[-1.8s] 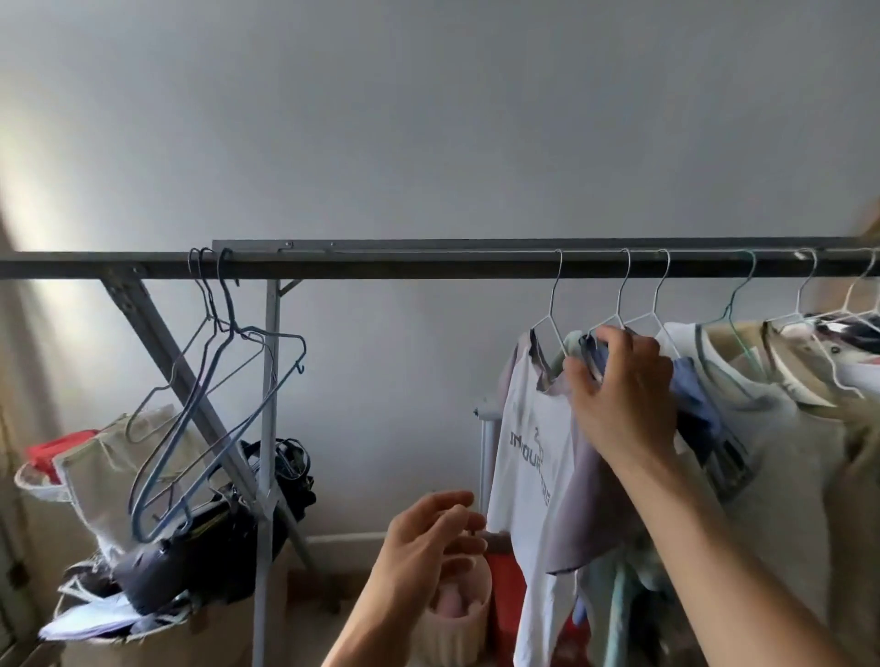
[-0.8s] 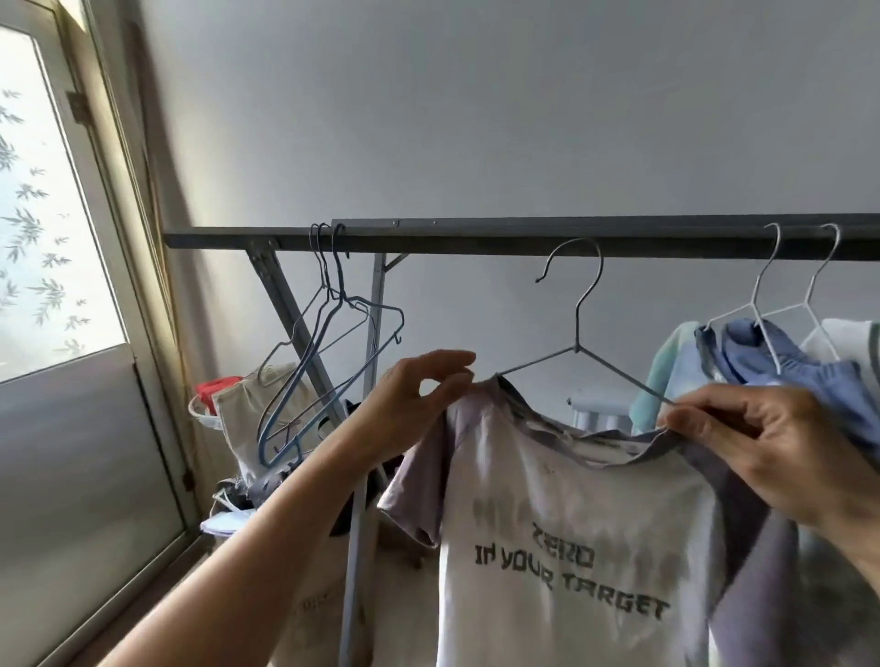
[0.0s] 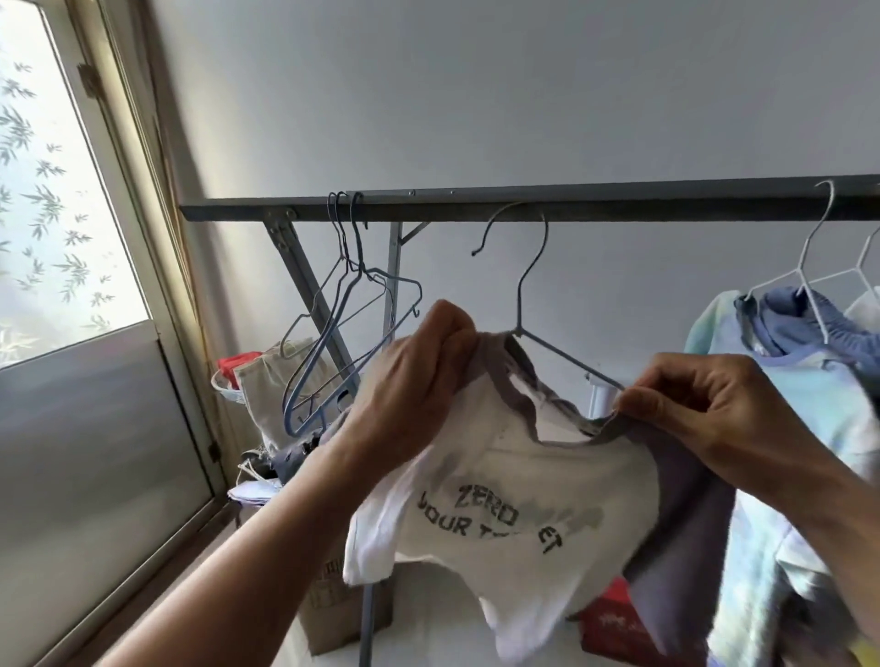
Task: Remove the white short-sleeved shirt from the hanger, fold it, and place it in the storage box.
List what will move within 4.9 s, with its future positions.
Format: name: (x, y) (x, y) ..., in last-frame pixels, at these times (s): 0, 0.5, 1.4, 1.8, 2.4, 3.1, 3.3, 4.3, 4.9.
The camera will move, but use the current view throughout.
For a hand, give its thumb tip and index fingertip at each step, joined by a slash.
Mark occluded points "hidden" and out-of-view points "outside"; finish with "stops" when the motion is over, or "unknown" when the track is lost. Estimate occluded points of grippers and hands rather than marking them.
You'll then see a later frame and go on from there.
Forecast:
white T-shirt with purple sleeves: (536, 502) (472, 521) (372, 560) (339, 523) (340, 558) (358, 582) (335, 572) (429, 597) (455, 645)
white wire hanger: (523, 364) (437, 347) (499, 377) (525, 262) (515, 299) stops
left hand: (472, 329)/(473, 353) (381, 325)/(372, 341) (297, 377)/(316, 392) (347, 369)/(355, 387) (352, 366)/(358, 384) (391, 388)/(387, 403) (345, 388)/(334, 394) (320, 428)/(322, 454) (430, 469)/(437, 490)
right hand: (636, 398)/(622, 409) (637, 383)/(642, 403) (600, 361)/(604, 396) (578, 272)/(583, 277) (389, 414)/(383, 388) (450, 482)/(447, 486) (485, 479)/(473, 479) (516, 429)/(527, 455) (455, 450)/(464, 499)

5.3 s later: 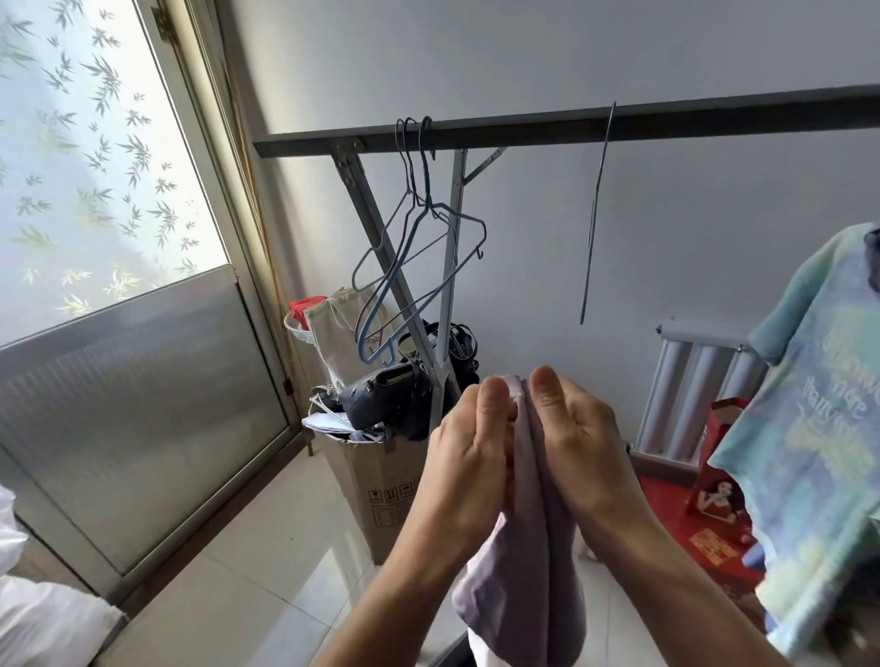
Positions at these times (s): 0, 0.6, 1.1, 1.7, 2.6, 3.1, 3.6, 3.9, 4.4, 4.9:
white T-shirt with purple sleeves: (525, 550) (531, 522) (475, 487) (497, 451) (496, 506) (522, 530) (499, 544) (515, 515) (530, 499) (523, 508)
left hand: (507, 373)/(526, 421) (550, 417)/(528, 377) (556, 339)/(509, 348) (473, 269)/(441, 318) (459, 253)/(479, 274) (486, 434)/(454, 352) (466, 437)/(477, 403) (453, 382)/(463, 393) (468, 405)/(481, 423) (441, 348)/(429, 413)
right hand: (531, 365)/(514, 407) (522, 390)/(508, 396) (571, 443)/(571, 442) (650, 354)/(622, 357) (509, 461)/(506, 462) (540, 431)/(550, 391) (541, 440)/(537, 426) (566, 404)/(559, 419) (656, 368)/(548, 386) (581, 407)/(556, 403)

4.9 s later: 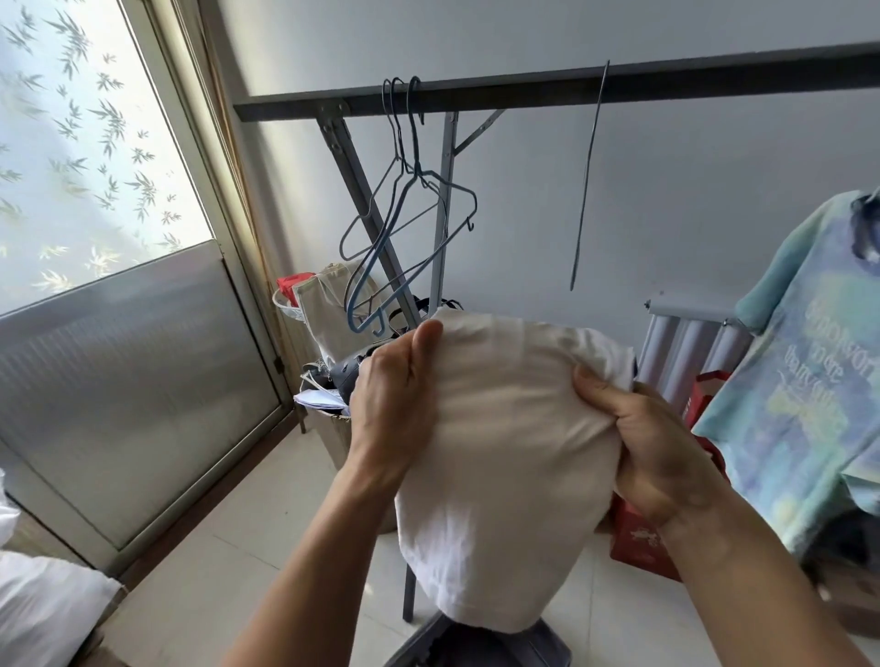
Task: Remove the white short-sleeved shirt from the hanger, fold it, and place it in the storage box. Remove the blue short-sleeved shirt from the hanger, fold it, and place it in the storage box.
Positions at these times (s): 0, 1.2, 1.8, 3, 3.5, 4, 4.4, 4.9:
white T-shirt with purple sleeves: (512, 468) (464, 458) (482, 559) outside outside hidden hidden hidden
left hand: (431, 313)/(420, 378) (436, 432)/(445, 432) (455, 513)/(468, 535) outside outside (443, 570)/(450, 559) (529, 499)/(543, 488) (686, 387)/(709, 381)
right hand: (569, 370)/(545, 368) (566, 480)/(571, 461) (490, 525)/(487, 531) outside outside (470, 566)/(461, 559) (580, 489)/(566, 480) outside

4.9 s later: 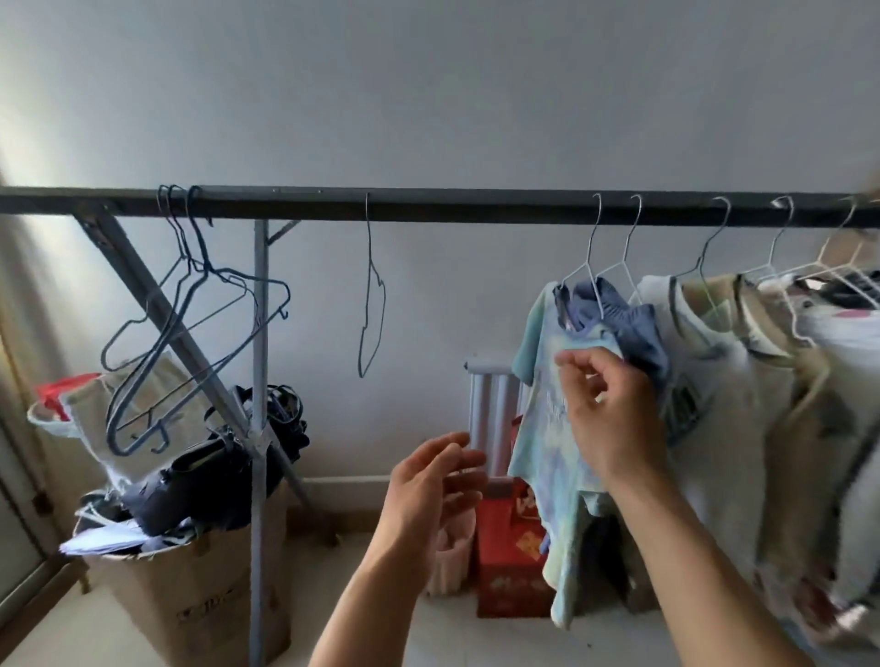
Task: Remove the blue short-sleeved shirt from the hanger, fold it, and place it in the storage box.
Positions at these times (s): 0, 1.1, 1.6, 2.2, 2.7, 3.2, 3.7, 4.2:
blue tie-dye T-shirt: (557, 433) (537, 442) (537, 502) (485, 480) (450, 484) (347, 530) (350, 513) (342, 509)
white wire hanger: (586, 282) (534, 309) (515, 338) (470, 326) (404, 316) (444, 361) (506, 263) (477, 303)
left hand: (457, 449)/(473, 440) (418, 328)/(435, 309) (411, 358)/(419, 364) (402, 307)/(404, 319) (326, 308)/(323, 315) (326, 343)/(331, 356) (335, 337)/(336, 347) (321, 336)/(327, 348)
right hand: (569, 360)/(555, 361) (587, 344)/(580, 355) (607, 369)/(591, 393) (575, 339)/(579, 370) (559, 369)/(565, 383) (532, 353)/(521, 355) (565, 272)/(584, 300) (515, 317)/(521, 328)

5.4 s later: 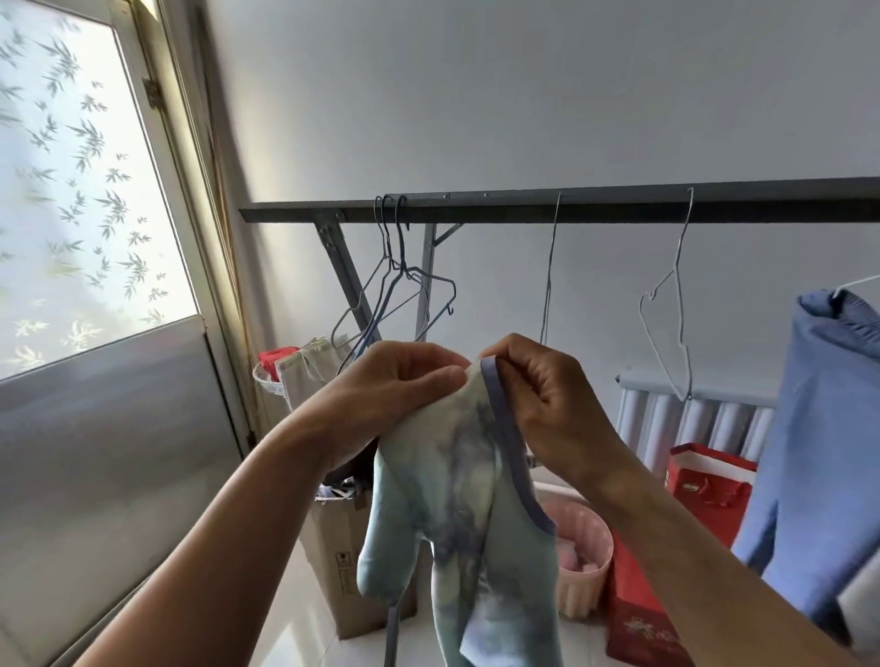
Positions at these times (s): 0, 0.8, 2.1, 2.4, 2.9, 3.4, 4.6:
blue tie-dye T-shirt: (467, 509) (433, 529) (485, 566) (502, 569) (504, 551) (490, 536) (461, 529)
left hand: (465, 375)/(480, 384) (421, 385)/(415, 386) (470, 413)/(472, 430) (480, 420)/(484, 435) (467, 398)/(468, 396) (504, 374)/(467, 398) (472, 328)/(462, 340)
right hand: (483, 358)/(474, 379) (572, 419)/(565, 431) (492, 421)/(498, 439) (489, 420)/(487, 431) (492, 422)/(495, 435) (532, 438)/(532, 435) (463, 510)/(470, 507)

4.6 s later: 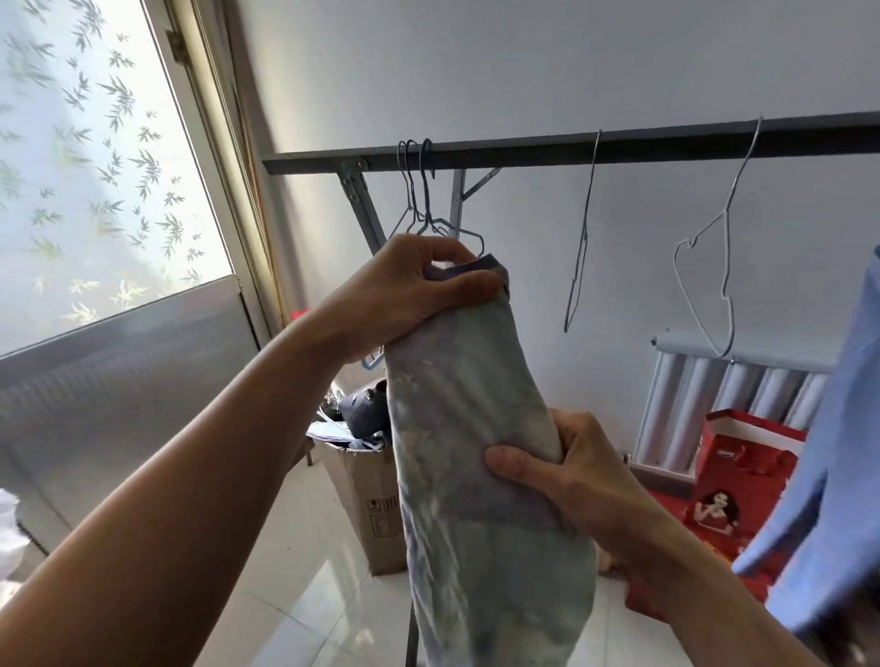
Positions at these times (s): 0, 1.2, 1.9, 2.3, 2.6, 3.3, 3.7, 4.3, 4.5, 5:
blue tie-dye T-shirt: (481, 474) (500, 515) (523, 487) (515, 495) (502, 496) (524, 499) (478, 501) (465, 521) (464, 530) (476, 474)
left hand: (496, 272)/(486, 287) (448, 415)/(441, 417) (475, 387)/(474, 425) (450, 383)/(450, 425) (455, 385)/(458, 371) (439, 433)/(444, 416) (391, 394)/(428, 424) (401, 410)/(434, 455) (408, 409)/(444, 451) (455, 459)/(468, 455)
right hand: (483, 457)/(491, 454) (537, 438)/(535, 428) (560, 409)/(536, 417) (554, 439)/(529, 425) (554, 404)/(541, 421) (554, 402)/(528, 417) (561, 394)/(556, 389) (490, 426)/(489, 403) (477, 445)/(489, 459) (515, 420)/(515, 446)

